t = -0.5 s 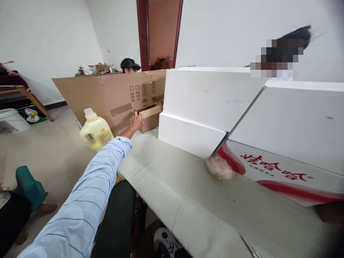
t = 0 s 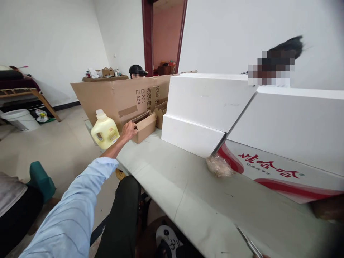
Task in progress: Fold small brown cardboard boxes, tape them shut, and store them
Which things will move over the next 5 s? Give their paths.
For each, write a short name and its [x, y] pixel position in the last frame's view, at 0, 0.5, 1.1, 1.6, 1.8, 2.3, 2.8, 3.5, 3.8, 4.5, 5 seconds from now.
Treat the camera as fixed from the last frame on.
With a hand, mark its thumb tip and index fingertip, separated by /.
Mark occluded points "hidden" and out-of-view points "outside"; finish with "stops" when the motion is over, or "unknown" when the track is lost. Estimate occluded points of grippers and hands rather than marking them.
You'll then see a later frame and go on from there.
small brown cardboard box: [144, 127] [147, 164] [155, 207] [189, 224] [195, 231] [191, 218] [190, 213] [189, 215] [188, 214] [188, 216] [182, 213]
white utility knife: [250, 244] [250, 244] [250, 244] [250, 244] [250, 244] [250, 244] [251, 246] [208, 213] [210, 216] [207, 208] [199, 201]
left hand: [136, 131]/[137, 129] [124, 170]/[127, 166] [134, 206]/[134, 166] [145, 248]/[159, 184] [148, 242]/[163, 189] [152, 222]/[170, 191] [153, 225]/[165, 180] [158, 227]/[157, 204] [158, 227]/[161, 203] [157, 226]/[163, 203] [156, 224]/[161, 201]

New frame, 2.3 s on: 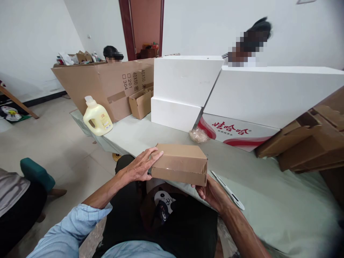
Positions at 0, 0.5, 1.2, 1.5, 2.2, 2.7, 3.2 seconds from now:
small brown cardboard box: [179, 164] [178, 159] [179, 159] [178, 159] [178, 160] [175, 159] [175, 160]
white utility knife: [228, 190] [222, 185] [192, 165] [193, 166] [191, 162] [185, 158] [185, 159]
left hand: [152, 177]/[163, 151] [153, 176]/[159, 144] [157, 176]/[154, 161] [157, 176]/[158, 160] [156, 176]/[159, 160] [155, 174]/[157, 158] [157, 176]/[157, 161]
right hand: [199, 168]/[192, 174] [224, 186]/[225, 190] [194, 166]/[192, 165] [193, 166]/[192, 166] [190, 160]/[190, 161] [185, 155]/[188, 160] [185, 155]/[183, 158]

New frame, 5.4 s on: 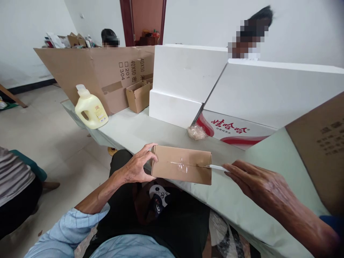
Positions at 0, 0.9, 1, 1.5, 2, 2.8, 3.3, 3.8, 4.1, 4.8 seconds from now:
small brown cardboard box: [181, 165] [172, 154] [172, 154] [175, 162] [178, 158] [171, 154] [166, 151] [168, 151] [168, 151] [159, 164]
white utility knife: [219, 168] [199, 150] [198, 151] [201, 156] [196, 165] [223, 186] stops
left hand: [153, 173]/[155, 162] [152, 166]/[151, 151] [153, 166]/[150, 151] [155, 174]/[154, 163] [155, 170]/[156, 164] [148, 163]/[159, 145] [160, 145]/[160, 144] [164, 141]/[163, 146] [169, 152]/[167, 157] [153, 145]/[153, 147]
right hand: [233, 171]/[227, 171] [198, 152]/[196, 148] [197, 153]/[196, 149] [199, 160]/[199, 156] [199, 164]/[194, 161] [210, 169]/[210, 160] [183, 147]/[179, 147] [181, 145]/[177, 146] [178, 147]/[175, 149] [174, 172]/[173, 174]

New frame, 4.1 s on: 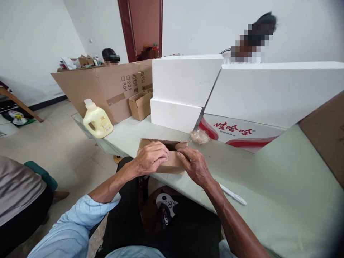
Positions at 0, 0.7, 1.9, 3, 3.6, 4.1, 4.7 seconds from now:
small brown cardboard box: [168, 156] [160, 170] [165, 171] [170, 175] [166, 177] stops
scrap of clear tape: hidden [154, 151] [162, 172] [168, 182] [163, 180] [161, 182] [165, 179]
left hand: [168, 157]/[167, 163] [152, 151]/[152, 153] [159, 184]/[162, 175] [165, 180]/[165, 187] [163, 180]/[167, 181] [160, 176]/[159, 182] [162, 177]/[162, 182]
right hand: [178, 152]/[175, 155] [176, 178]/[175, 180] [175, 176]/[174, 188] [181, 181]/[174, 197] [178, 182]/[171, 197] [177, 181]/[171, 196] [179, 179]/[172, 193]

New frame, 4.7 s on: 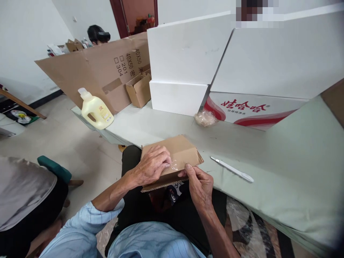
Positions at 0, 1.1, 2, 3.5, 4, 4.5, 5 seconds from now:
small brown cardboard box: [173, 161] [171, 160] [176, 168] [178, 147] [173, 147] [176, 147] [179, 140]
scrap of clear tape: [172, 164] [150, 143] [212, 113] hidden hidden hidden hidden
left hand: [169, 161]/[168, 167] [150, 140]/[147, 141] [211, 112]/[211, 111] [155, 157]/[168, 151] [149, 132]/[160, 134] [158, 153]/[165, 140] [147, 153]/[163, 136]
right hand: [186, 163]/[180, 176] [191, 162]/[184, 174] [195, 177]/[186, 188] [202, 149]/[195, 158] [193, 159]/[190, 161] [186, 164]/[184, 163] [200, 155]/[204, 153]

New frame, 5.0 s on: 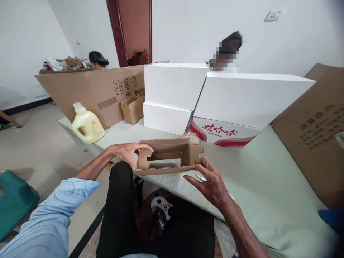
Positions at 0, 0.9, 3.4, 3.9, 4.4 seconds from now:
small brown cardboard box: [132, 110] [132, 110] [125, 116] [139, 134] [174, 177]
left hand: [137, 170]/[153, 153] [147, 146]/[137, 138] [123, 115]/[119, 109] [120, 125]/[121, 127] [150, 161]/[147, 162]
right hand: [186, 172]/[189, 171] [191, 178]/[193, 177] unknown

